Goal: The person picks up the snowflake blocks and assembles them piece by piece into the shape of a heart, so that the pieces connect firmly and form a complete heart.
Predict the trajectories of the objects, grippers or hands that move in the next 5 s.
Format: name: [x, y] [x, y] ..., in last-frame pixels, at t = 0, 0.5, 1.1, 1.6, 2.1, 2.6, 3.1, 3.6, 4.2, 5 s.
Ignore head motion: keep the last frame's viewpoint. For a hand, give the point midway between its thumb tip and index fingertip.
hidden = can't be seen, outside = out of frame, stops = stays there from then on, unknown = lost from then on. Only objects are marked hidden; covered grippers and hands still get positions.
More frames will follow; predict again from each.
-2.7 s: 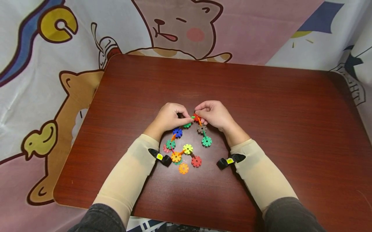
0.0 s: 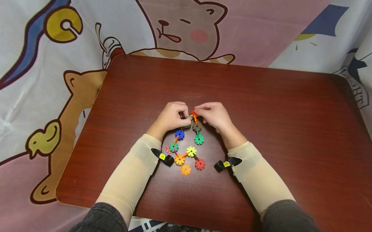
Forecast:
multicolored snowflake block chain: [180, 135] [178, 133] [180, 134] [181, 135] [180, 135] [180, 135] [183, 132] [189, 128] [188, 128] [187, 140]
red snowflake block: [168, 149] [168, 149] [168, 149] [168, 149] [168, 149] [168, 149] hidden hidden hidden [199, 134]
left hand: [191, 119] [193, 119] [193, 117] [196, 114] [200, 114] [199, 115] [198, 116] [200, 117] [200, 118] [202, 120]
right hand: [199, 110] [199, 111] [203, 108] [197, 157] [183, 157] [175, 162] [181, 156] [185, 154] [188, 160] [202, 138]

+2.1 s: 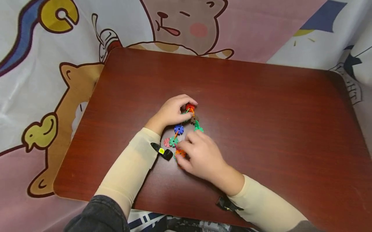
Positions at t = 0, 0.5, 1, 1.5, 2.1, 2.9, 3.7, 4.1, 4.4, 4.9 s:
multicolored snowflake block chain: [179, 130] [179, 130] [182, 127] [188, 123] [187, 123] [186, 135] stops
red snowflake block: [167, 142] [167, 142] hidden hidden hidden [198, 128] [214, 133] [213, 132] [213, 130] [211, 129]
left hand: [199, 109] [197, 110] [197, 111] [199, 112] [199, 113] [201, 115] [209, 128] [208, 127] stops
right hand: [182, 151] [174, 156] [180, 151] [184, 149] [187, 154] [202, 133] [219, 135] [218, 135] [216, 133] [216, 132]

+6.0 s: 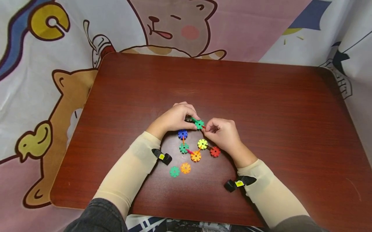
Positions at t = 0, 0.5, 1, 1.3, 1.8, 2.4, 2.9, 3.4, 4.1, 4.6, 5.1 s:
orange snowflake block: [185, 168] [185, 168] [185, 169] [186, 169] [190, 179] [223, 125] [218, 130] [215, 131] stops
right hand: [210, 131] [211, 130] [190, 171] [192, 171] [195, 180] [225, 125] [220, 127] stops

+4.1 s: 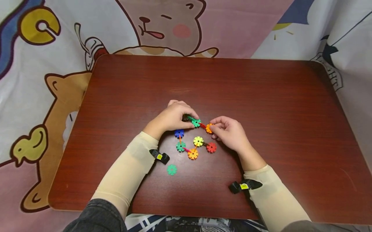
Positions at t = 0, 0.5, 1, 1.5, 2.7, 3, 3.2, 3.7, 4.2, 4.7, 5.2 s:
multicolored snowflake block chain: [179, 133] [179, 133] [179, 134] [179, 134] [177, 130] [176, 130] [176, 130] [177, 130] [176, 130] [183, 130] [199, 132]
red snowflake block: [203, 126] [202, 126] [202, 126] [201, 126] [198, 118] [198, 118] [198, 118] [198, 118] [197, 120] [187, 110] [186, 114]
orange snowflake block: [209, 128] [207, 130] [207, 129] [206, 129] [204, 120] [204, 120] [204, 120] [204, 120] [202, 122] [192, 107] [187, 108]
green snowflake block: [171, 170] [171, 170] [171, 170] [171, 170] [171, 169] [171, 169] [172, 170] [175, 170] [181, 166] [201, 148] [212, 130]
left hand: [201, 124] [201, 123] [202, 123] [202, 124] [186, 98] [183, 96] [184, 97] [186, 101] [188, 108] [179, 113] [185, 124]
right hand: [214, 126] [212, 126] [213, 126] [212, 126] [174, 172] [174, 171] [175, 172] [178, 172] [181, 161] [203, 148] [214, 134]

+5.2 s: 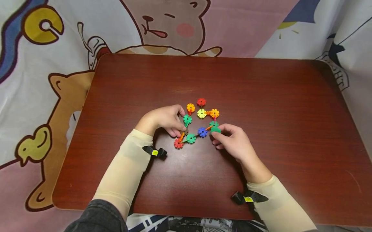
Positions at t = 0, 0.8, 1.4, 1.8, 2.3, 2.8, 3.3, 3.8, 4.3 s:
multicolored snowflake block chain: [202, 132] [210, 132] stops
red snowflake block: [189, 113] [191, 118] [190, 120] [189, 119] stops
orange snowflake block: [191, 108] [190, 113] [188, 114] stops
green snowflake block: [216, 130] [224, 121] [231, 114] [228, 96] [204, 93] [192, 100] [187, 105] stops
left hand: [189, 124] [190, 112] [188, 115] stops
right hand: [217, 134] [228, 122] [234, 114] [233, 93] [210, 92] [197, 99] [190, 102] stops

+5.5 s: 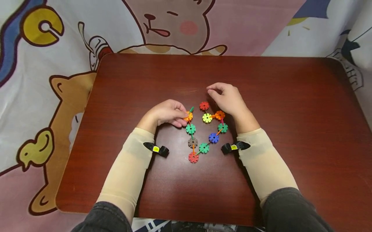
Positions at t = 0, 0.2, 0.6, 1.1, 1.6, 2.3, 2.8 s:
right hand: [211, 91] [208, 97] [205, 102] [203, 102] [202, 102] [200, 106] [199, 108]

